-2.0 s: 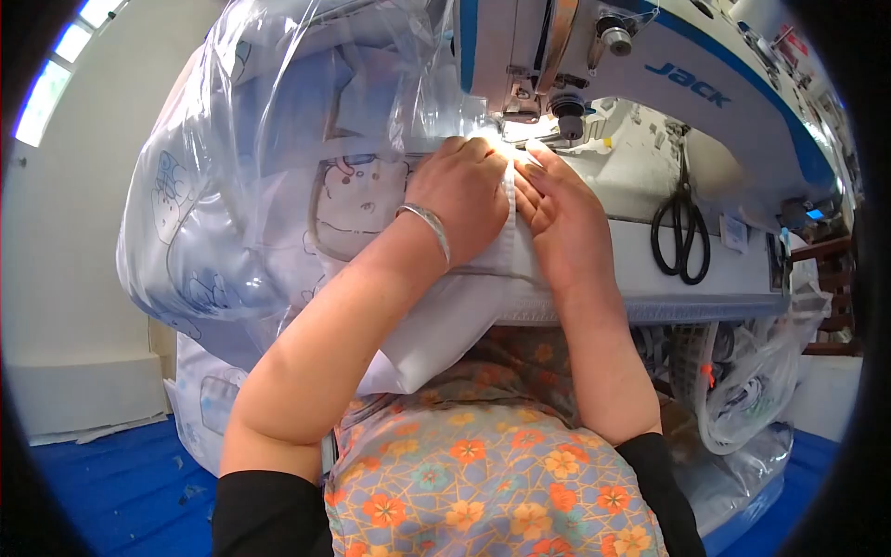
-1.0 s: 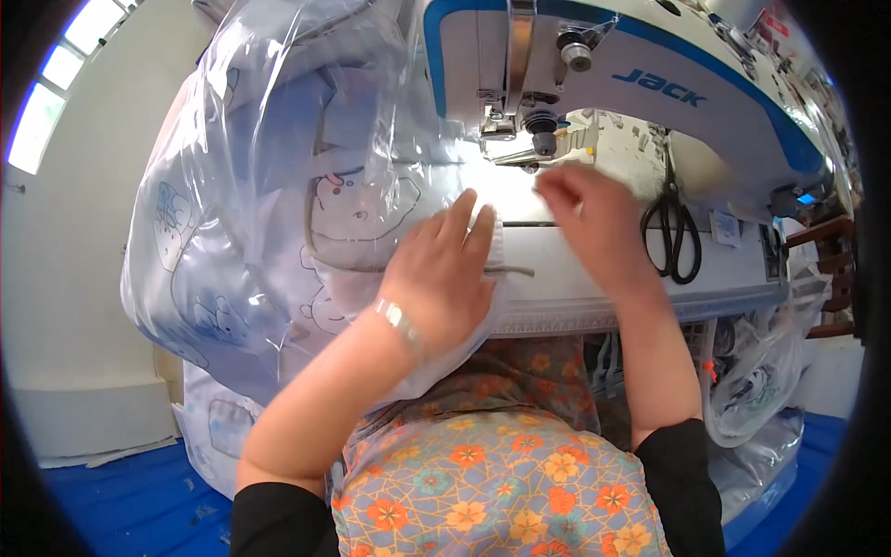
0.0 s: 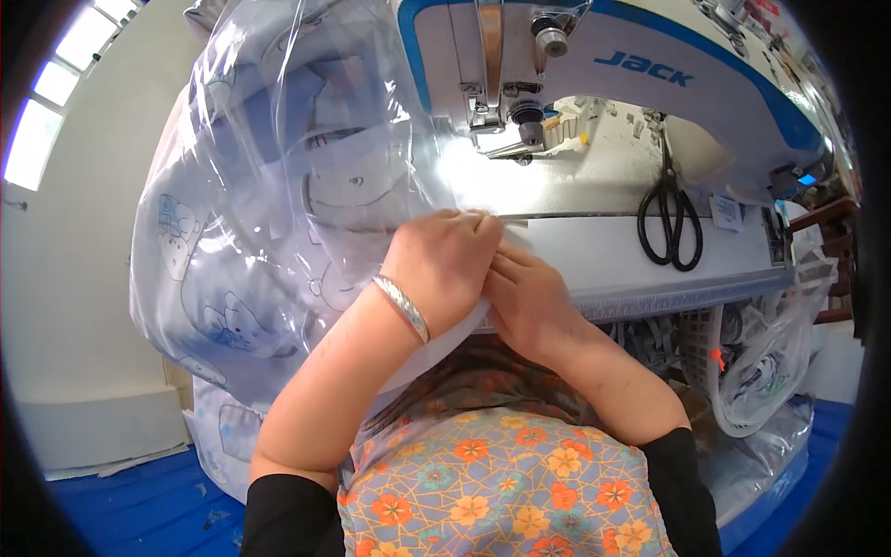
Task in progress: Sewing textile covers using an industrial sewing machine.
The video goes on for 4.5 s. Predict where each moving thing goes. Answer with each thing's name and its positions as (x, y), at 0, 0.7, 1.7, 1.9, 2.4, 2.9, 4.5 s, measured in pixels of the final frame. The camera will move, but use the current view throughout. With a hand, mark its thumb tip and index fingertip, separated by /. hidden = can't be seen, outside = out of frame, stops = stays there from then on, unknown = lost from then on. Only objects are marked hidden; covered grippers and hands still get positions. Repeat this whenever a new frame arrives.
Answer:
lavender cartoon-print cover with clear plastic layer: (313, 195) (296, 255) (302, 243) (305, 233) (303, 225) (307, 224) (300, 235)
left hand: (486, 248)/(486, 237) (305, 291)/(290, 252) (511, 319)/(493, 288) (488, 279)/(471, 261) (479, 274)/(480, 249) (460, 332)/(456, 306) (476, 341)/(478, 330)
right hand: (485, 294)/(467, 266) (452, 365)/(434, 300) (471, 317)/(453, 326) (485, 368)/(458, 360) (461, 344)/(452, 336) (477, 339)/(468, 327) (511, 200)/(489, 179)

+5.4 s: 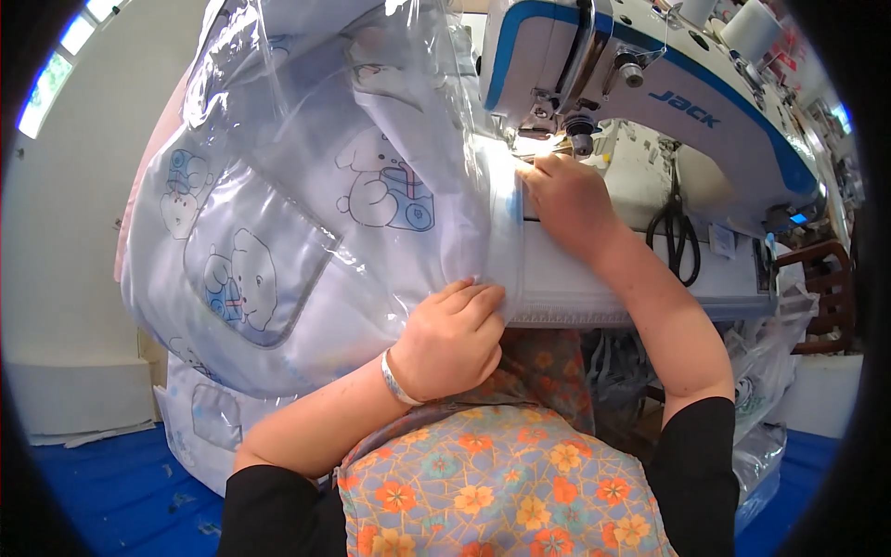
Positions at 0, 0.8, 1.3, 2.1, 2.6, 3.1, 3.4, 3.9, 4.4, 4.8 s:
lavender cartoon-print cover with clear plastic layer: (323, 198) (328, 205) (328, 198) (284, 163) (264, 169) (246, 198) (230, 239) (253, 229) (240, 215) (236, 197)
left hand: (492, 334)/(493, 319) (498, 300)/(503, 287) (497, 270)/(494, 265) (195, 117)/(208, 117) (162, 114)/(168, 111) (235, 401)/(241, 398) (153, 359)/(111, 361) (307, 313)/(317, 278) (312, 319)/(316, 278) (311, 324)/(316, 284)
right hand: (527, 183)/(527, 180) (492, 340)/(475, 326) (515, 301)/(496, 275) (451, 328)/(425, 292) (445, 319)/(417, 286) (443, 299)/(404, 269) (453, 324)/(408, 293) (463, 353)/(419, 318) (328, 112)/(340, 104) (363, 129)/(360, 121)

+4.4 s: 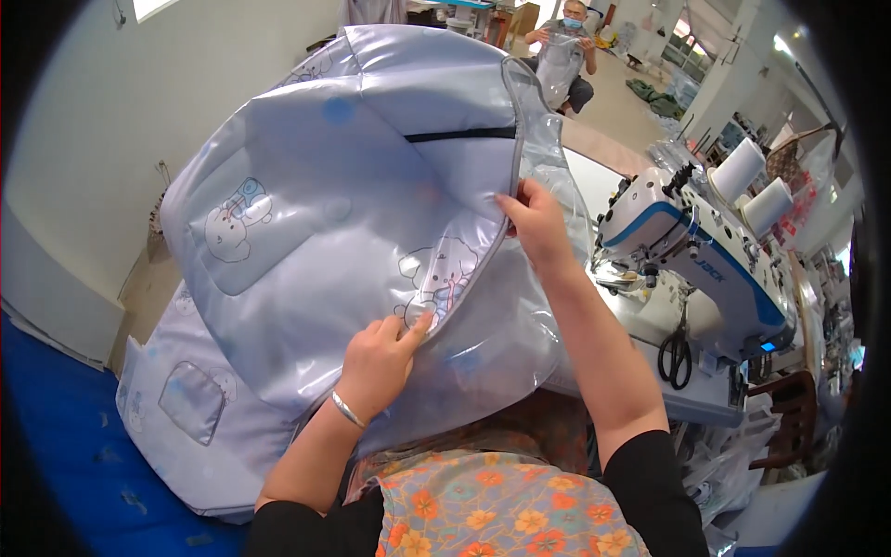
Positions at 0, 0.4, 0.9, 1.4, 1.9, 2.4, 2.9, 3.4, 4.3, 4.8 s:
lavender cartoon-print cover with clear plastic layer: (383, 234) (384, 217) (385, 229) (384, 255) (370, 258) (380, 274) (473, 292) (483, 274) (487, 256) (480, 247)
left hand: (403, 348)/(429, 315) (403, 351)/(429, 319) (403, 350)/(428, 318) (393, 349)/(410, 323) (408, 362)/(426, 336) (552, 401)/(560, 353) (553, 354)/(556, 348) (529, 394)/(533, 382) (564, 349)/(570, 335) (570, 325)/(570, 318)
right hand: (496, 195)/(498, 192) (509, 219)/(507, 212) (553, 382)/(560, 362) (562, 391)/(569, 362) (504, 403)/(501, 384) (494, 439)/(482, 423) (541, 415)/(542, 393) (538, 423)/(532, 409) (560, 392)/(551, 371) (566, 362)/(558, 341)

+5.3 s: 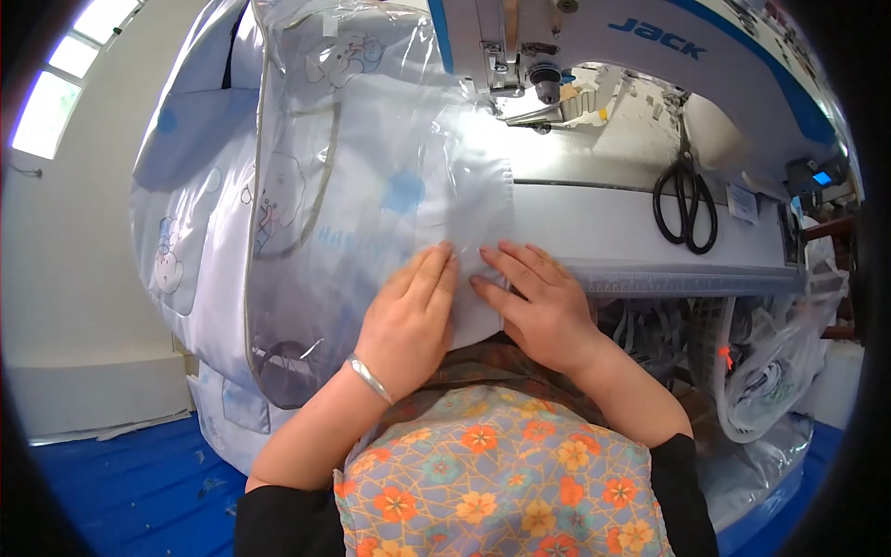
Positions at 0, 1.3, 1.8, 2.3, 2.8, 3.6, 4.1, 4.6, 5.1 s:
lavender cartoon-print cover with clear plastic layer: (320, 188) (312, 172) (306, 164) (307, 165) (313, 177) (314, 183) (322, 158) (353, 167) (346, 166)
left hand: (443, 312)/(453, 264) (485, 226)/(485, 222) (319, 269)/(290, 233) (305, 172)/(293, 140) (239, 157)/(242, 152) (476, 182)/(495, 154) (481, 176)/(490, 162) (466, 188)/(479, 144) (447, 207)/(457, 187)
right hand: (509, 306)/(481, 283) (517, 250)/(492, 229) (522, 254)/(481, 233) (454, 263)/(409, 219) (476, 313)/(460, 315) (482, 307)/(459, 290) (501, 269)/(480, 253) (759, 286)/(763, 282) (756, 321)/(754, 320)

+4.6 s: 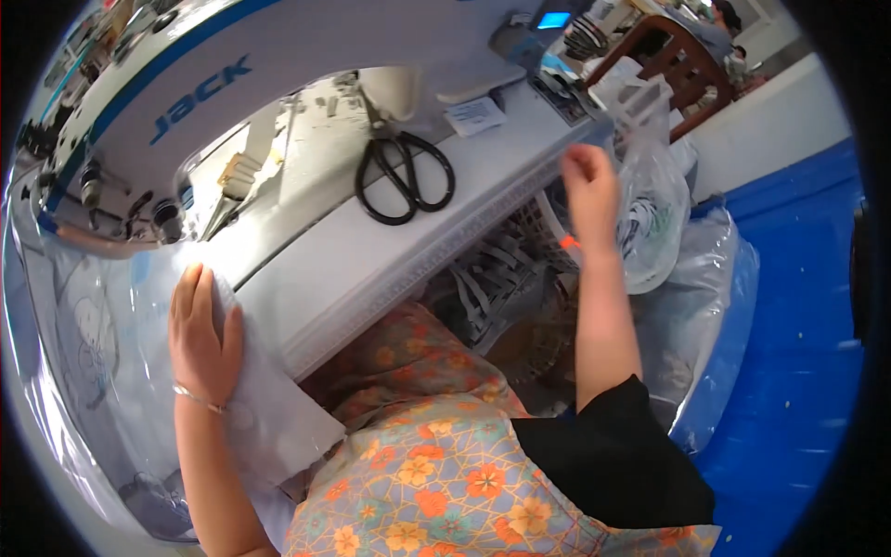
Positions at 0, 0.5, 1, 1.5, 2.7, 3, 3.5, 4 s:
lavender cartoon-print cover with clear plastic layer: (139, 369) (131, 370) (126, 357) (129, 358) (134, 357) (134, 358) (134, 363) (135, 376)
left hand: (221, 314)/(204, 270) (219, 341)/(213, 320) (163, 267)/(174, 266) (192, 298)/(198, 298) (201, 268)/(203, 263) (204, 269)/(207, 256) (229, 280)/(221, 259) (219, 286)/(213, 257)
right hand: (558, 166)/(560, 158) (586, 188)/(584, 188) (251, 327)/(245, 321) (264, 345)/(223, 308) (234, 324)/(202, 282) (237, 321)/(209, 284) (326, 367)/(278, 365) (296, 413)/(281, 401)

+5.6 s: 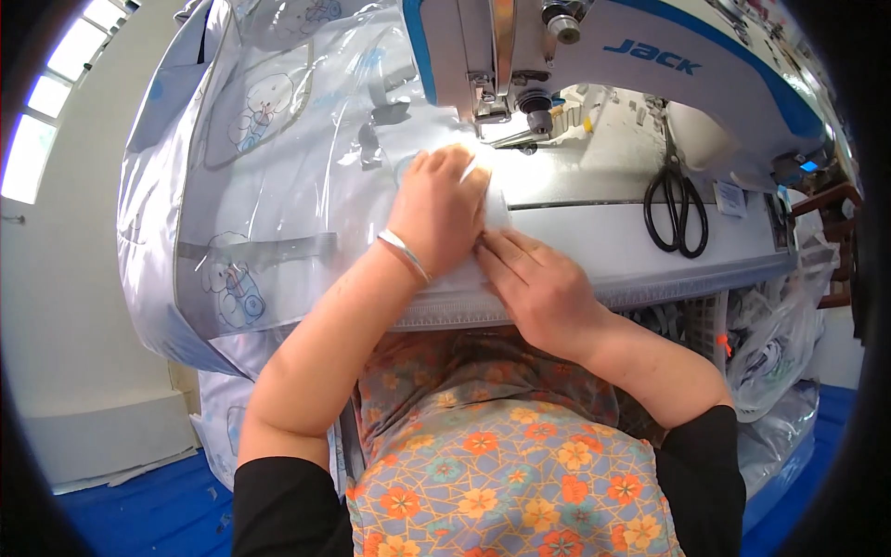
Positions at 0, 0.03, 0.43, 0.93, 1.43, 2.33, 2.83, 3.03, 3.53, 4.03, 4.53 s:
lavender cartoon-print cover with clear plastic layer: (299, 170) (300, 170) (305, 184) (311, 183) (317, 175) (306, 192) (300, 180) (301, 180) (298, 181) (290, 166) (292, 154)
black-handled scissors: (672, 192) (672, 192) (672, 192) (689, 206) (611, 240) (677, 215) stops
left hand: (476, 196)/(482, 173) (476, 192)/(482, 172) (492, 257)/(496, 227) (503, 272)/(514, 249) (503, 291)/(514, 261) (489, 379)/(499, 357) (476, 228)/(491, 202) (487, 226)/(499, 201) (470, 235)/(486, 206) (447, 188)/(469, 168) (388, 187)/(399, 144)
right hand: (497, 282)/(483, 250) (494, 279)/(481, 244) (547, 275)/(537, 245) (696, 236)/(689, 183) (617, 278)/(594, 243) (682, 235)/(673, 194) (524, 238)/(512, 222) (529, 246)/(519, 235) (525, 225)/(499, 208) (511, 205)/(484, 178) (513, 201)/(495, 186)

